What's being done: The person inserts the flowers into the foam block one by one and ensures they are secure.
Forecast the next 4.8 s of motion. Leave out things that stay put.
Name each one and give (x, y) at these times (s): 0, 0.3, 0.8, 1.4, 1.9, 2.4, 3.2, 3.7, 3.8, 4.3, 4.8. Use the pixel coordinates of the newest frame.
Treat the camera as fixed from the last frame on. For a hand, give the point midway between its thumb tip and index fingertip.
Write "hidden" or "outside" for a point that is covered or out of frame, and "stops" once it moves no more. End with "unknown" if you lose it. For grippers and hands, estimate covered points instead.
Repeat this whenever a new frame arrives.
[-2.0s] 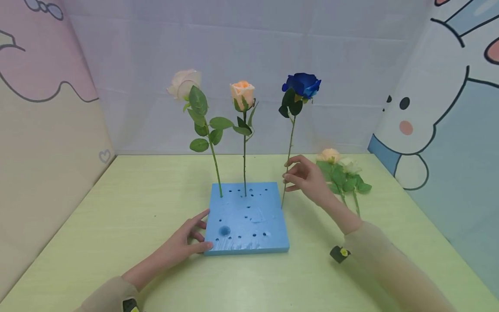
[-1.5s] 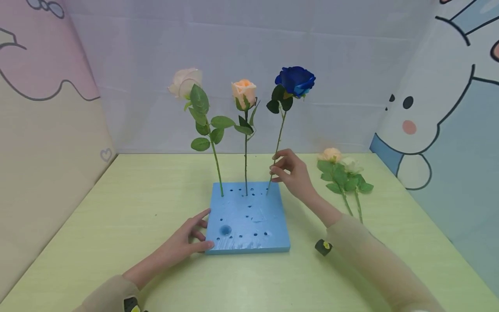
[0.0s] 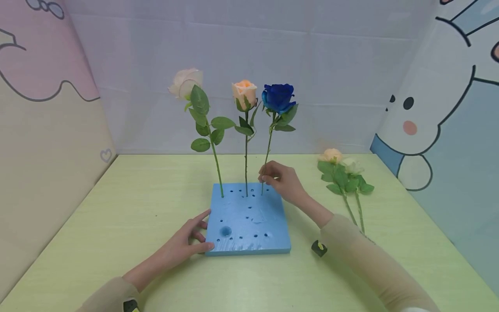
right hand: (260, 177) (260, 178) (260, 178) (259, 178) (259, 179) (259, 176) (288, 158) (319, 159) (324, 161) (339, 175) (341, 189)

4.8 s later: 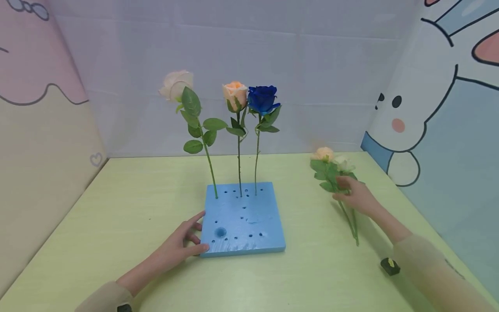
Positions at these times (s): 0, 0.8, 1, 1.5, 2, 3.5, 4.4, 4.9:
large open peach rose: (334, 182) (318, 186) (313, 187) (301, 189) (306, 177) (309, 146) (256, 156) (233, 156)
right hand: (334, 186) (322, 201) (318, 202) (314, 202) (313, 196) (295, 188) (251, 197) (228, 197)

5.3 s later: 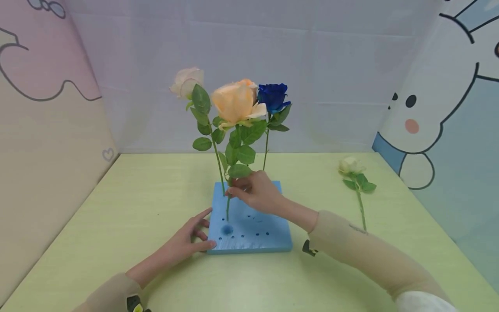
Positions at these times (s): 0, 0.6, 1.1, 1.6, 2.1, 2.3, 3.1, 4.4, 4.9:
large open peach rose: (235, 155) (230, 157) (220, 159) stops
right hand: (226, 191) (221, 193) (218, 193) (219, 197) stops

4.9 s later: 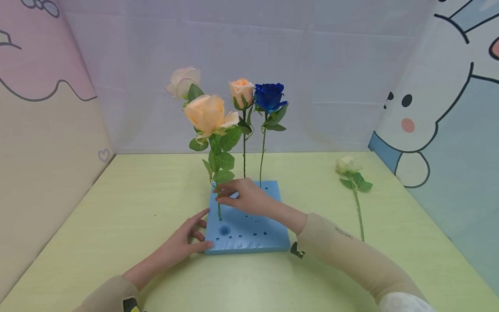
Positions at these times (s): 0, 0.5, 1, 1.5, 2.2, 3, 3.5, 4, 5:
cream white rose: (355, 188) (355, 188) (355, 188) (355, 188) (355, 188) (355, 188) (355, 188) (355, 188) (341, 194)
right hand: (215, 198) (225, 195) (244, 188) (268, 183) (313, 177) (346, 188) (352, 201) (356, 207) (348, 211)

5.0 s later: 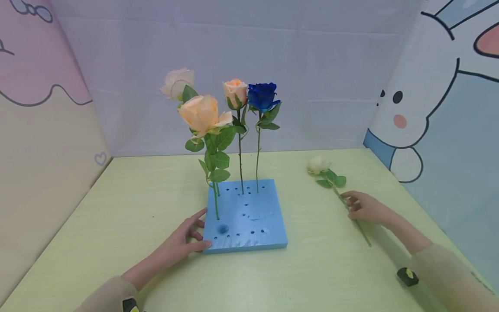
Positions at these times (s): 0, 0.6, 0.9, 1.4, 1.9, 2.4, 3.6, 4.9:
cream white rose: (336, 190) (329, 194) (329, 194) (329, 188) (325, 174) (321, 170) (315, 155) (268, 158)
right hand: (343, 207) (340, 208) (338, 207) (335, 206) (329, 197) (323, 195) (311, 186) (252, 186)

